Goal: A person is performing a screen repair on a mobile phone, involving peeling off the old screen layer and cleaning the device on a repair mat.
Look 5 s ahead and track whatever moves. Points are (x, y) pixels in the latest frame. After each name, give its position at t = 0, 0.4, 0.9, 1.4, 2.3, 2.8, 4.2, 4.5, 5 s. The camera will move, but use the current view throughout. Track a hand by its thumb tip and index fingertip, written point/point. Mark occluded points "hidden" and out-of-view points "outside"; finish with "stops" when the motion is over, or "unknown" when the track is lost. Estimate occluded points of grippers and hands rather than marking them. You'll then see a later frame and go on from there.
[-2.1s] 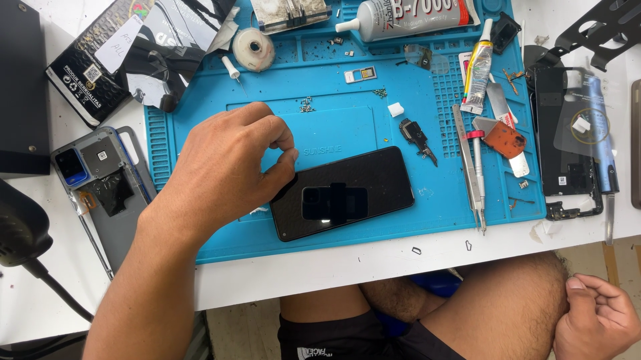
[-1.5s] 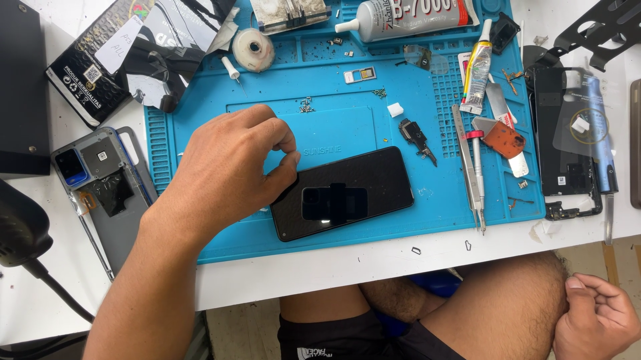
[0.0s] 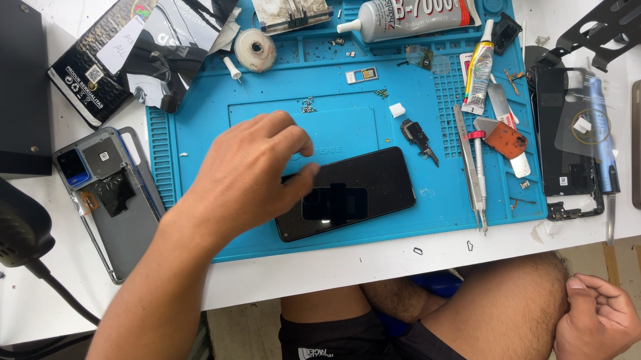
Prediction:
left hand: (315, 169)/(306, 155) (353, 223)/(334, 161) (353, 221)/(337, 165) (354, 207)/(337, 165) (360, 228)/(337, 164) (353, 234)/(336, 164) (374, 206)/(399, 152) (370, 206)/(395, 152) (369, 207)/(394, 154)
right hand: (574, 282)/(583, 277) (573, 281)/(582, 277) (573, 281)/(580, 276) (586, 286)/(593, 281) (562, 276)/(569, 275) (563, 278)/(571, 277) (404, 252)/(426, 201) (399, 249)/(430, 191) (396, 244)/(428, 190)

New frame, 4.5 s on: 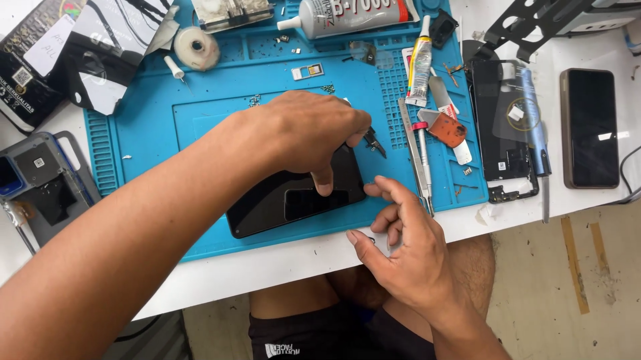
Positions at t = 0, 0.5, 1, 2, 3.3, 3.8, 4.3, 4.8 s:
left hand: (323, 197)/(346, 144) (323, 198)/(346, 145) (323, 199)/(347, 145) (324, 200)/(350, 146) (324, 200)/(343, 164) (324, 199)/(345, 167) (329, 202)/(349, 162) (325, 206)/(351, 148)
right hand: (352, 237)/(378, 179) (349, 232)/(376, 178) (346, 225)/(375, 162) (349, 225)/(370, 152) (354, 224)/(371, 147) (357, 225)/(370, 150) (358, 223)/(371, 149) (363, 231)/(371, 152)

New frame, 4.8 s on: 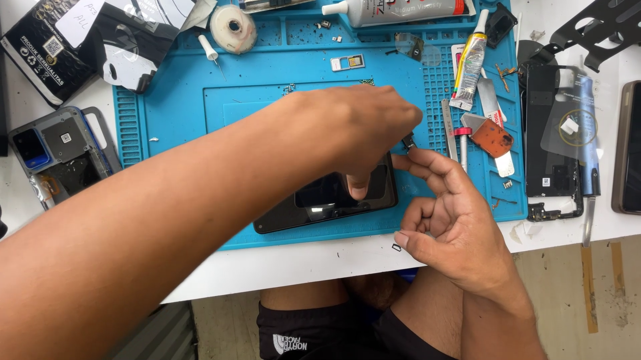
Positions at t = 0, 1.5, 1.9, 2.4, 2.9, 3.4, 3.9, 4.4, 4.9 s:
black-edged glass screen protector: (324, 192) (343, 185) (344, 184) (346, 184) (342, 164) (326, 160) (329, 180) (364, 233) (358, 235)
left hand: (354, 204)/(387, 144) (349, 215)/(324, 171) (347, 216)/(321, 171) (350, 216)/(322, 169) (354, 208)/(312, 141) (345, 198)/(309, 112) (346, 216)/(301, 150) (354, 264)/(340, 196) (354, 265)/(348, 198)
right hand: (396, 235)/(411, 151) (394, 237)/(407, 155) (391, 237)/(404, 156) (392, 238)/(405, 156) (390, 240)/(404, 156) (387, 239)/(403, 160) (390, 240)/(409, 161) (386, 269)/(409, 161) (386, 265)/(403, 172)

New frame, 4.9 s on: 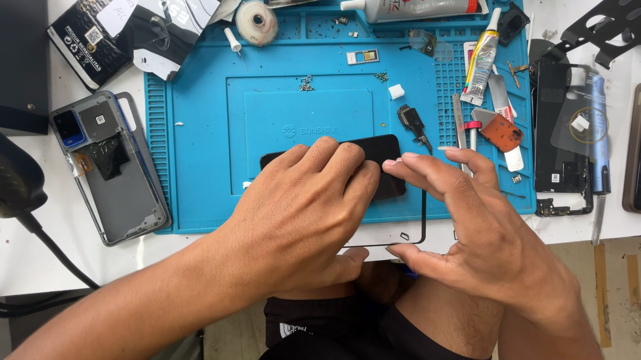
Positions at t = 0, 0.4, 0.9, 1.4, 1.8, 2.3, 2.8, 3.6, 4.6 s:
black-edged glass screen protector: (366, 212) (363, 207) (324, 145) (311, 110) (308, 116) (307, 116) (313, 125) (311, 133) (312, 138)
small white sticker: (397, 91) (397, 91) (397, 91) (397, 91) (393, 85) (394, 82) (430, 106) (443, 131) hidden
left hand: (360, 251)/(356, 185) (361, 251)/(357, 178) (330, 196)/(327, 104) (309, 166)/(304, 78) (307, 170)/(300, 77) (305, 171)/(300, 78) (305, 179)/(304, 83) (305, 182)/(302, 91) (308, 190)/(304, 97)
right hand: (391, 252)/(410, 160) (395, 246)/(410, 158) (459, 169)/(470, 126) (415, 104)/(414, 86) (404, 90)/(398, 75) (408, 80)/(404, 75) (447, 102)/(445, 97) (452, 123)/(452, 123) (625, 171)/(588, 185)

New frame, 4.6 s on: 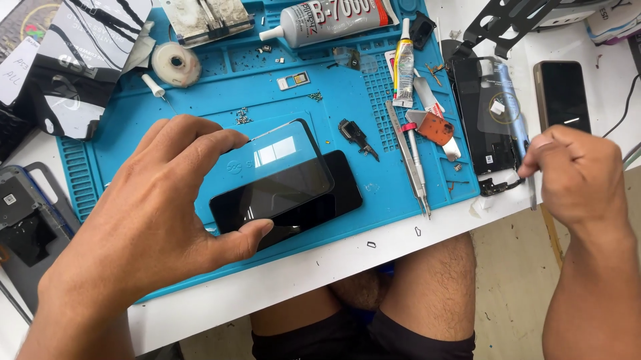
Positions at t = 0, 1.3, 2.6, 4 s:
black-edged glass screen protector: (260, 178) (259, 177) (249, 171) (257, 177)
left hand: (268, 232)/(243, 139) (266, 230)/(241, 138) (258, 223)/(228, 146) (259, 230)/(238, 149)
right hand: (545, 148)/(519, 165) (516, 109)/(513, 107) (286, 240)/(281, 230) (255, 287)/(246, 252)

